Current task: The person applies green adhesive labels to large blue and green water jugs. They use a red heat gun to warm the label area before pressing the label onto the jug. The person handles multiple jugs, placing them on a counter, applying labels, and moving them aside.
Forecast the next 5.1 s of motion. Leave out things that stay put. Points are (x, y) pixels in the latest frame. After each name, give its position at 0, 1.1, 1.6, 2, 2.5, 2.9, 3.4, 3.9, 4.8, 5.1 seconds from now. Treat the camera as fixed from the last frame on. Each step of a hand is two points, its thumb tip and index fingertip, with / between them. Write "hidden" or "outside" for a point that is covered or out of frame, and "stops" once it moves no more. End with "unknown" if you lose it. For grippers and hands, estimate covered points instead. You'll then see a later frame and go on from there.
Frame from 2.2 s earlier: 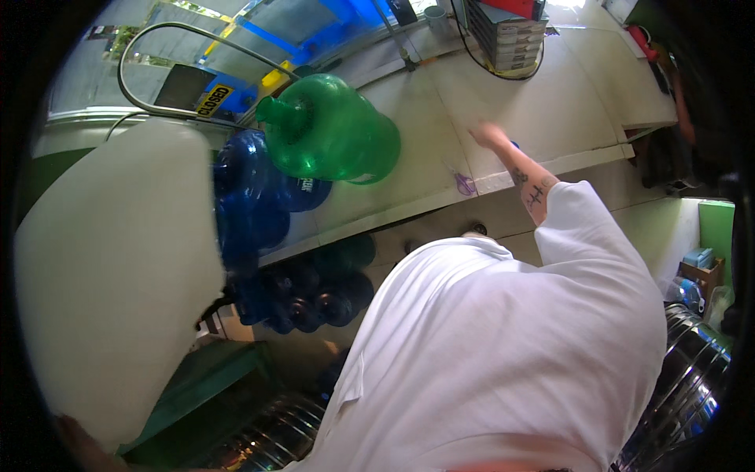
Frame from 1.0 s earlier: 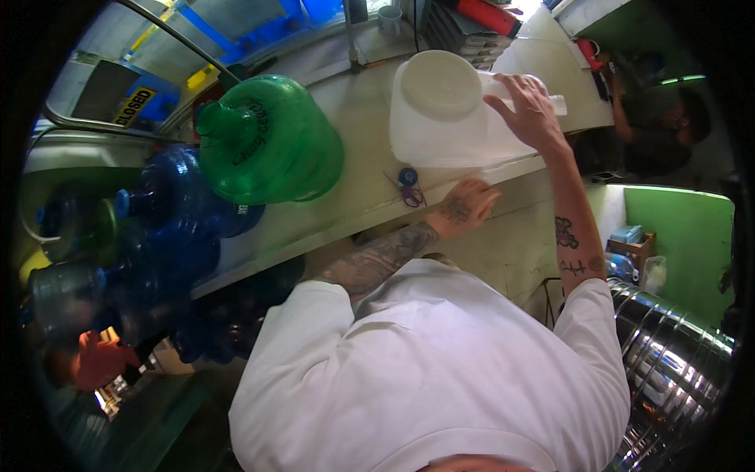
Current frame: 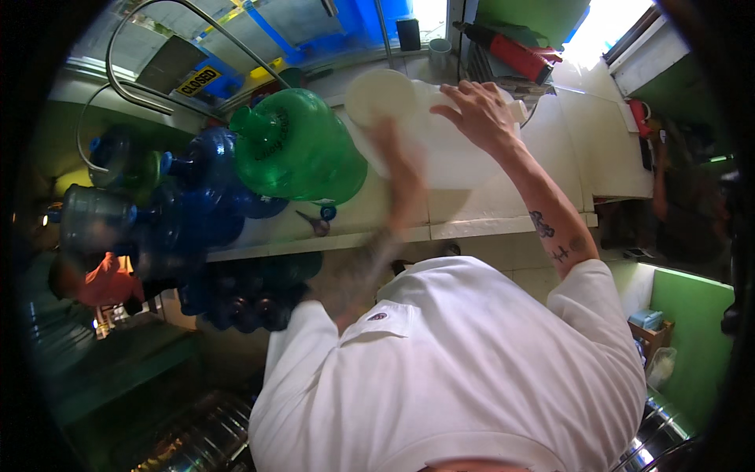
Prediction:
white plastic jerrycan: (434, 136) (435, 119) (435, 123) (474, 120) (510, 156) (506, 153) (410, 135) (365, 90) (376, 99) (376, 99)
round white lid: (381, 98) (350, 42) (496, 214) stops
left hand: (409, 114)/(370, 90) (345, 40)/(339, 18) (464, 110)/(459, 89) (422, 99)/(412, 74) (427, 130)/(440, 129) (418, 119)/(423, 109) (394, 94)/(368, 83) (350, 71)/(330, 65) outside outside
right hand: (435, 110)/(444, 89) (424, 85)/(436, 54) (504, 209)/(512, 204) (560, 221)/(562, 213) (570, 221)/(606, 207) (587, 196)/(622, 194) (446, 136)/(443, 140) (419, 117)/(420, 99) (416, 117)/(421, 100) (415, 112)/(419, 100)

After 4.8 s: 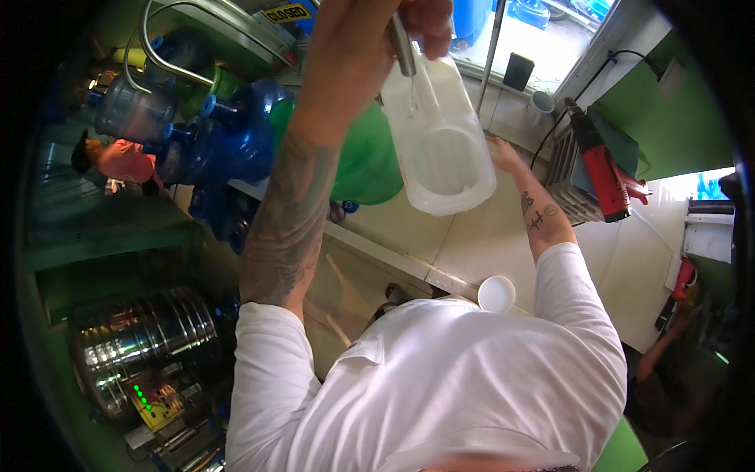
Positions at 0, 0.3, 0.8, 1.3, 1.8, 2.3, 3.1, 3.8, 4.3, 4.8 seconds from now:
blue water jug with sticker: (248, 130) (248, 130) (248, 130) (248, 130) (248, 130) (240, 148) (230, 186) (236, 173) (239, 121) (241, 120)
blue water jug: (201, 151) (201, 151) (201, 151) (201, 151) (214, 147) (149, 198) (220, 94) (268, 50) (260, 50) (260, 50)
purple-handled scissors: (336, 212) (336, 212) (336, 212) (336, 212) (336, 212) (336, 212) (336, 212) (336, 212) (336, 212) (352, 211)
blue jug cap: (209, 105) (209, 105) (209, 105) (209, 105) (209, 105) (209, 139) (183, 189) (181, 165) (191, 106) (189, 104)
curved steel faucet: (399, 35) (467, 83) outside stops
left hand: outside outside/(491, 22) (337, 137)/(327, 111) (191, 153)/(181, 149) (197, 132)/(188, 132) (114, 211)/(109, 206) (196, 64)/(190, 59) (249, 16)/(241, 14) (196, 74)/(203, 65) (292, 141)/(292, 74)
right hand: (482, 154)/(496, 138) (483, 149)/(494, 138) (522, 132)/(517, 125) (553, 222)/(550, 211) (223, 140)/(231, 103) (217, 151)/(222, 121) (211, 200)/(209, 169) (216, 182)/(221, 153) (225, 167)/(228, 147) (353, 222)/(360, 215)

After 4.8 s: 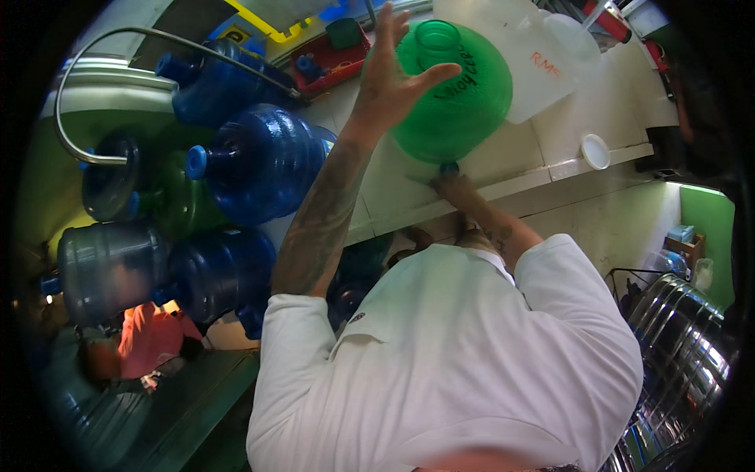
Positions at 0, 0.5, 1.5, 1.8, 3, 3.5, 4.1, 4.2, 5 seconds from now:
green water jug with handwriting: (451, 92) (432, 101) (405, 110) (398, 98) stops
blue water jug with sticker: (265, 163) (265, 163) (265, 163) (265, 163) (265, 163) (276, 164) (294, 176) (292, 177) (292, 169)
purple-handled scissors: (434, 185) (503, 155) (499, 165) (499, 165) (512, 145) (518, 177) (219, 170) (219, 168) (419, 194)
blue jug cap: (448, 169) (503, 168) stops
blue jug cap: (196, 163) (196, 163) (196, 163) (196, 163) (196, 163) (202, 148) (219, 157) (220, 157) (405, 189)
left hand: (452, 73)/(385, 11) (422, 78)/(386, 51) (412, 112)/(363, 82) (408, 99)/(354, 83) (354, 107)/(308, 81) (220, 159)/(203, 150) (200, 145)/(221, 139) (207, 136)/(226, 133) (255, 168)/(237, 160)
right hand: (441, 195)/(439, 185) (507, 160)/(505, 149) (419, 83)/(419, 72) (401, 75)/(404, 66) (506, 153)/(507, 140) (510, 178)/(507, 162) (216, 166)/(235, 142) (215, 166)/(233, 141) (407, 201)/(411, 185)

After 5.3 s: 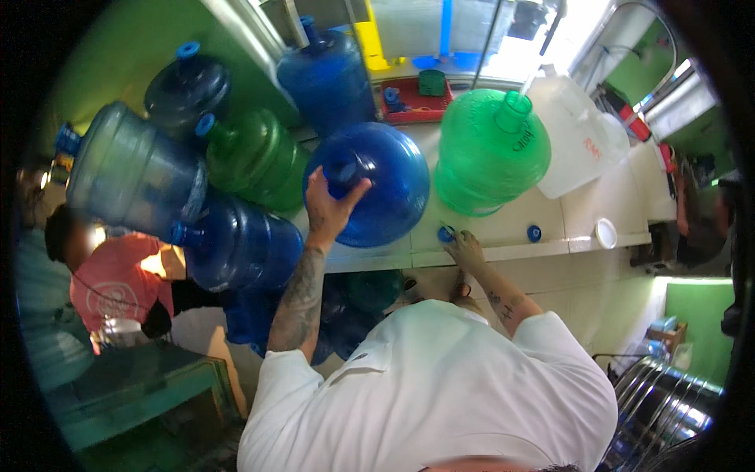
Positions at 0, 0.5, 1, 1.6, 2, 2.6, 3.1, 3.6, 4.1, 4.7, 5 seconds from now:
blue water jug with sticker: (367, 184) (385, 230) (368, 150) (379, 218) (357, 239) (338, 173) (351, 166) (360, 160) (361, 165) (352, 168) (352, 167)
curved steel faucet: (293, 21) (293, 21) (293, 21) (293, 21) (293, 21) (293, 21) (293, 21) (293, 21) (299, 20) (288, 32) outside
left hand: (366, 181)/(343, 163) (255, 271)/(276, 248) (329, 220)/(353, 205) (304, 246)/(327, 229) (262, 254)/(261, 249) (340, 162)/(310, 154) (359, 151)/(322, 144) (368, 137)/(328, 138) (364, 135)/(330, 123) (353, 136)/(318, 123) (355, 137)/(316, 129)
right hand: (447, 250)/(456, 232) (502, 270)/(513, 232) (302, 228)/(308, 164) (444, 214)/(443, 165) (448, 201)/(442, 204) (406, 147)/(413, 131) (411, 144)/(414, 135) (386, 110)/(386, 108) outside outside (371, 2)/(350, 1)

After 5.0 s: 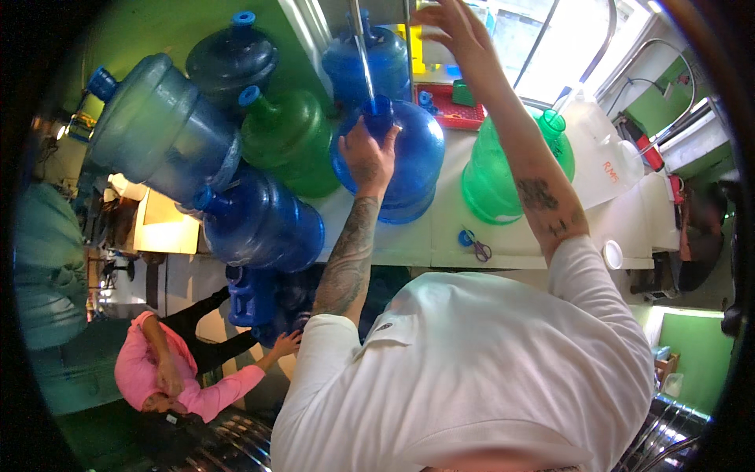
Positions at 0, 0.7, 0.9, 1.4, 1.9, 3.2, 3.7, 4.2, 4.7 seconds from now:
green water jug with handwriting: (513, 168) (537, 155) (530, 153) (505, 163) (535, 153) (521, 165) stops
left hand: (398, 132)/(361, 118) (555, 149)/(533, 119) (542, 147)/(525, 128) (540, 149)/(523, 126) (539, 144)/(511, 106) (616, 174)/(604, 150) (612, 163)/(601, 143) (616, 166)/(601, 146) (619, 163)/(611, 142)
right hand: (451, 8)/(426, 2) (563, 154)/(559, 142) (570, 153)/(554, 146) (523, 158)/(512, 157) (544, 233)/(539, 235) (635, 181)/(626, 171) (607, 154)/(593, 151) (571, 132)/(558, 129) (622, 157)/(604, 147)

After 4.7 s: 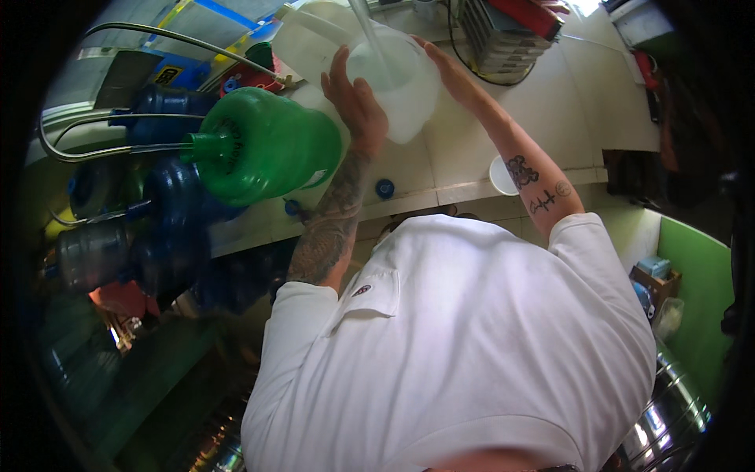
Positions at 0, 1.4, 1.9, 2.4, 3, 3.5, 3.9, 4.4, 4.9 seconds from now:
round white lid: (504, 175) (418, 185) stops
green plastic labels: hidden hidden hidden hidden hidden hidden (526, 66) (547, 79) (528, 90)
left hand: (363, 79)/(348, 50) (354, 83)/(342, 53) (339, 98)/(325, 82) (345, 147)/(326, 138) (365, 172)/(345, 171) (464, 191)/(451, 178) (495, 148)/(483, 132) (514, 136)/(506, 121) (525, 97)/(515, 87)
right hand: (426, 45)/(408, 39) (427, 180)/(427, 167) unknown

